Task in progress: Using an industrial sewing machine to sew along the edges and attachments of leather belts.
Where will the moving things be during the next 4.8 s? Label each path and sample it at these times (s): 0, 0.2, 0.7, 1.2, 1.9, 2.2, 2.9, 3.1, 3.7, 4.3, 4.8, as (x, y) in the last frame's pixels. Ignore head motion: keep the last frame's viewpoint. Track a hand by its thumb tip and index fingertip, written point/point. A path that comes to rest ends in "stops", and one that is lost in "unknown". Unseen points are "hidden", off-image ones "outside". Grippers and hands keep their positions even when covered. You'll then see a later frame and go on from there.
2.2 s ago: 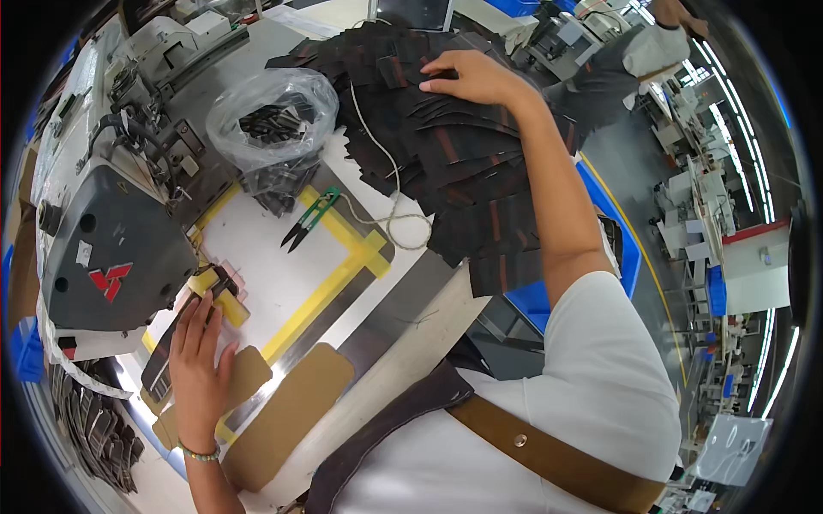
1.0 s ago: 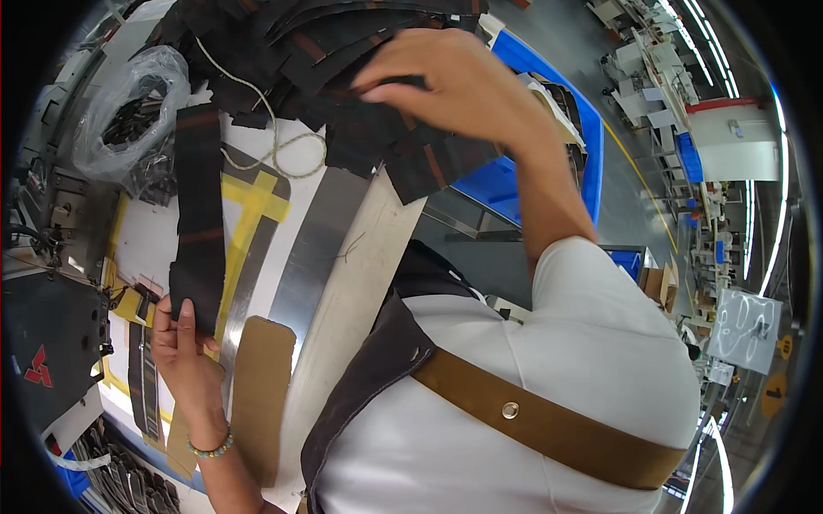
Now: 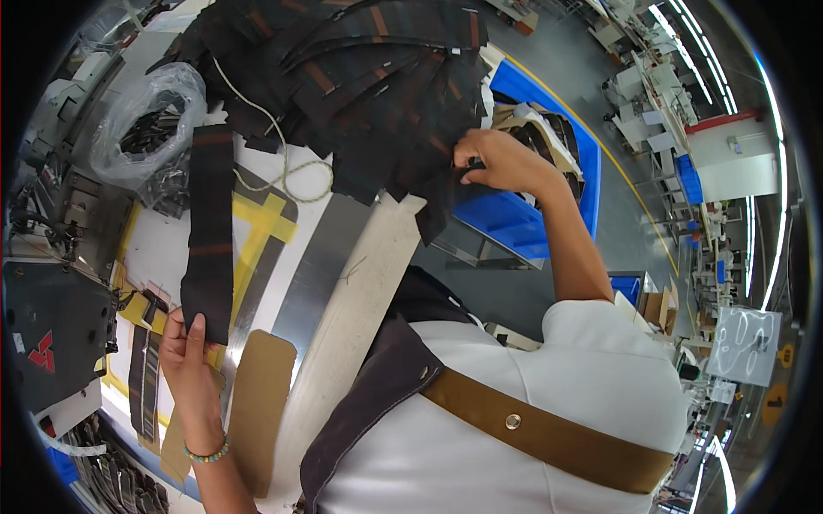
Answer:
black strip with brown stripes: (210, 231) (210, 235) (213, 232) (192, 251) (200, 237) (202, 252) (201, 145) (196, 226) (207, 169) (204, 165) (195, 188)
black strip with brown stripes: (437, 186) (464, 166) outside hidden hidden hidden hidden hidden hidden hidden hidden
left hand: (195, 314)/(197, 305) (196, 315)/(199, 307) (199, 317)/(196, 298) (208, 325)/(190, 301) (183, 299)/(158, 281) (176, 314)/(153, 294) (176, 330)/(160, 317) (172, 330)/(156, 318) (193, 328)/(167, 300) stops
right hand: (471, 180)/(465, 166) (496, 158)/(494, 146) outside (194, 161)/(151, 145) (181, 208)/(167, 201) (180, 271)/(174, 261) (166, 235)/(162, 229) (165, 248)/(163, 240) (161, 267)/(168, 254) (161, 264)/(166, 250) (193, 252)/(175, 287)

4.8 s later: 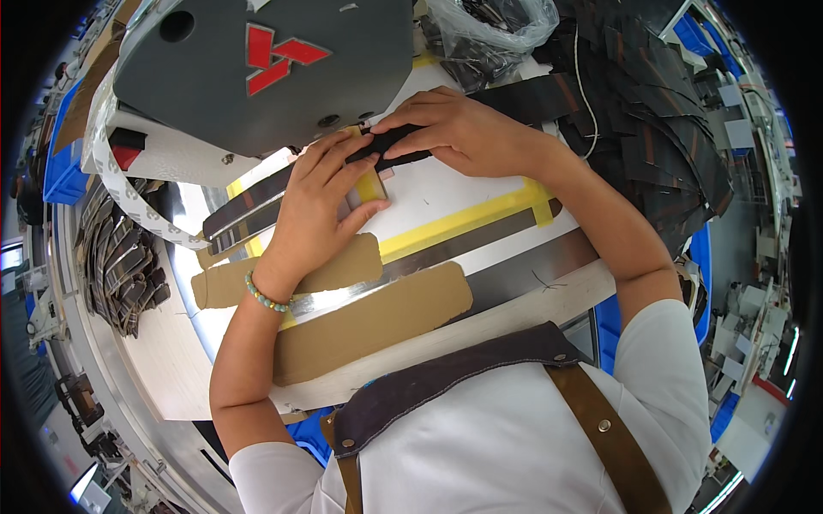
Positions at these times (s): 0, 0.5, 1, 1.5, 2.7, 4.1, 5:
black strip with brown stripes: (495, 108) (496, 106) (493, 105) (499, 103) (489, 69) (477, 106) (475, 104)
striped strip with zipper: (257, 203) (257, 207) (253, 208) (245, 205) (233, 192) (253, 207) (255, 208)
left hand: (378, 207)/(371, 160) (379, 209)/(374, 158) (365, 203)/(365, 162) (320, 195)/(350, 158) (304, 170)/(330, 136) (372, 222)/(364, 156) (374, 200)/(367, 151)
right hand: (438, 148)/(395, 158) (423, 154)/(389, 170) (426, 154)/(392, 165) (418, 153)/(389, 162) (440, 117)/(419, 113) (405, 170)/(387, 161) (415, 165)/(390, 150)

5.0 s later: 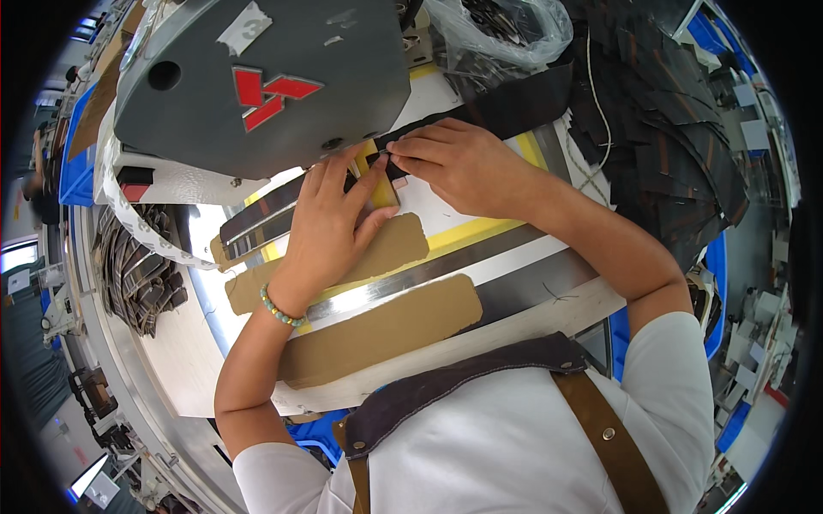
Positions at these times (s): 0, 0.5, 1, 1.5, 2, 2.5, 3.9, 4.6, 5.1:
left hand: (386, 210)/(379, 162) (381, 199)/(360, 170) (367, 155)/(358, 171) (365, 161)/(356, 175) (363, 164)/(359, 170) (368, 212)/(372, 173) (392, 218)/(375, 167) (400, 216)/(382, 159) (390, 228)/(360, 163)
right hand: (427, 175)/(402, 160) (424, 176)/(400, 165) (418, 184)/(395, 168) (414, 188)/(396, 172) (412, 190)/(396, 169) (417, 189)/(395, 167) (427, 179)/(397, 156) stops

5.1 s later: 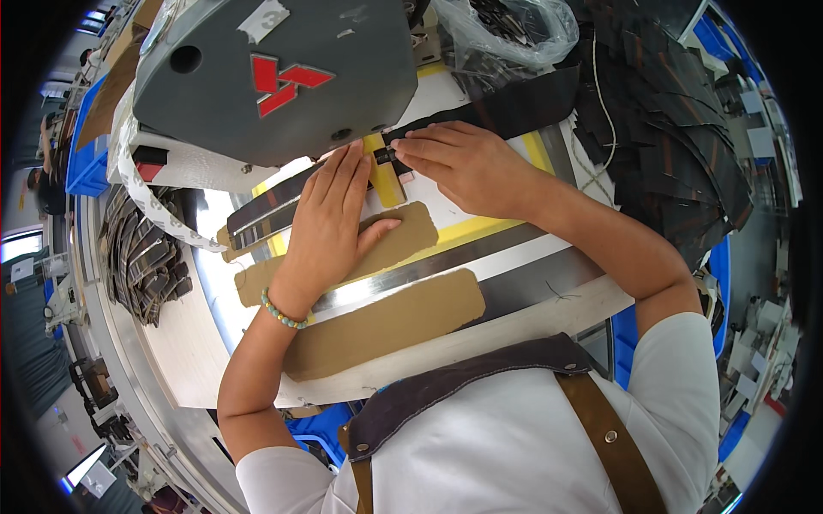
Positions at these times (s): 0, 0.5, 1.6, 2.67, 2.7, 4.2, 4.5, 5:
black strip with brown stripes: (489, 114) (493, 114) (495, 105) (497, 104) (497, 104) (490, 84) (490, 101) (491, 100)
striped strip with zipper: (276, 208) (275, 209) (273, 200) (270, 204) (270, 203) (287, 190) stops
left hand: (396, 223)/(368, 158) (395, 218)/(369, 154) (399, 211)/(363, 146) (387, 198)/(367, 148) (384, 196)/(366, 148) outside outside outside
right hand: (434, 173)/(403, 155) (436, 176)/(401, 154) (435, 167)/(403, 143) (434, 164)/(398, 142) (433, 164)/(398, 142) (424, 130)/(398, 119) (420, 159)/(391, 145) (421, 157)/(397, 131)

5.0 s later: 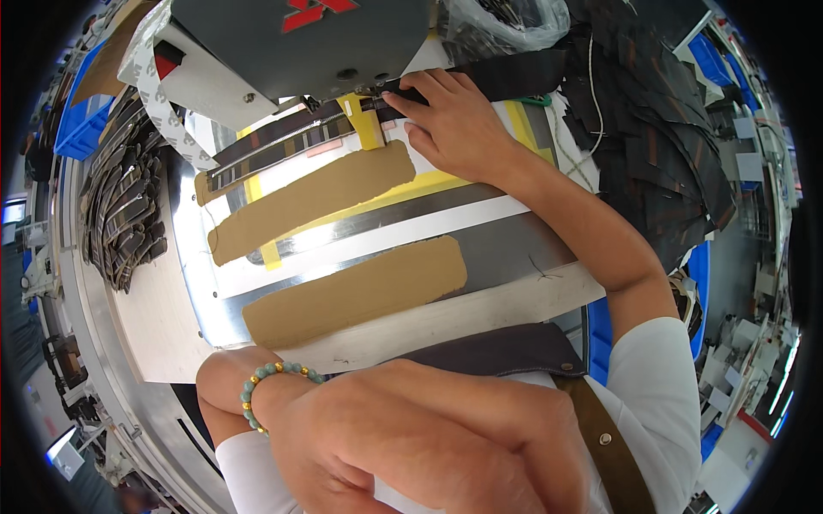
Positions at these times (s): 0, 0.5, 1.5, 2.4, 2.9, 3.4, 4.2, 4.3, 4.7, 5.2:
left hand: outside outside outside (339, 175)/(327, 137) (344, 179)/(328, 140) (343, 177)/(332, 138) (401, 507)/(429, 490) outside (431, 385)/(459, 365) (369, 228)/(372, 184)

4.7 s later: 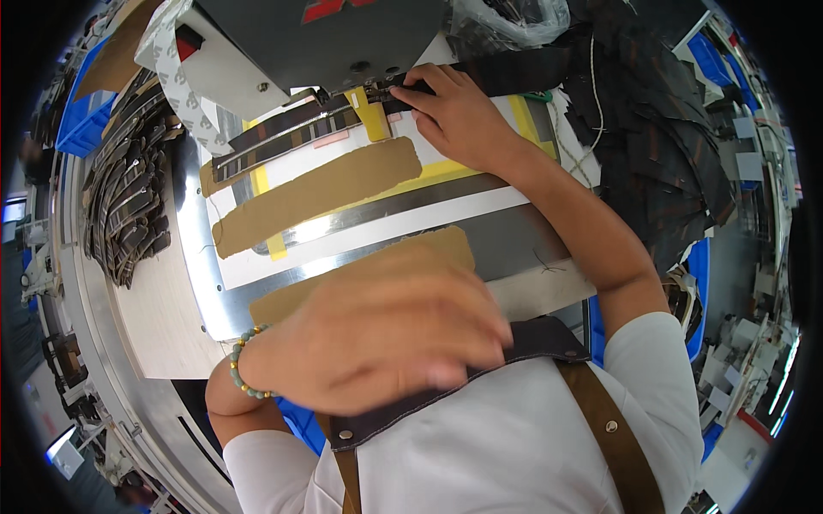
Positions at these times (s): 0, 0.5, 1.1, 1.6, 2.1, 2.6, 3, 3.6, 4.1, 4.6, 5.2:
black strip with brown stripes: (489, 75) (490, 76) (489, 78) (489, 79) (492, 91) (499, 102) (530, 178) (498, 212) (502, 213) (491, 205) (396, 321)
striped strip with zipper: (283, 134) (283, 134) (283, 134) (283, 134) (272, 154) (259, 169) (344, 214) (322, 186) (325, 206) (303, 185) (250, 255)
small black leather tab: hidden hidden hidden hidden hidden hidden hidden hidden (414, 127) (403, 140) (380, 120)
left hand: (444, 367)/(472, 346) (375, 220)/(378, 177) (370, 218)/(373, 184) (364, 210)/(356, 208) (315, 173)/(325, 135) (314, 156)/(332, 118) (333, 234)/(351, 201) (366, 192)/(399, 189) (385, 206)/(409, 231) (355, 185)/(376, 209) (288, 324)/(313, 247)
right hand: (422, 113)/(396, 93) (421, 120)/(398, 98) (420, 120)/(402, 102) (422, 120)/(402, 99) (420, 134)/(402, 111) (418, 126)/(407, 115) (442, 210)/(438, 205) (482, 141)/(455, 117) (434, 131)/(412, 121) (403, 151)/(412, 136) (446, 167)/(416, 122)

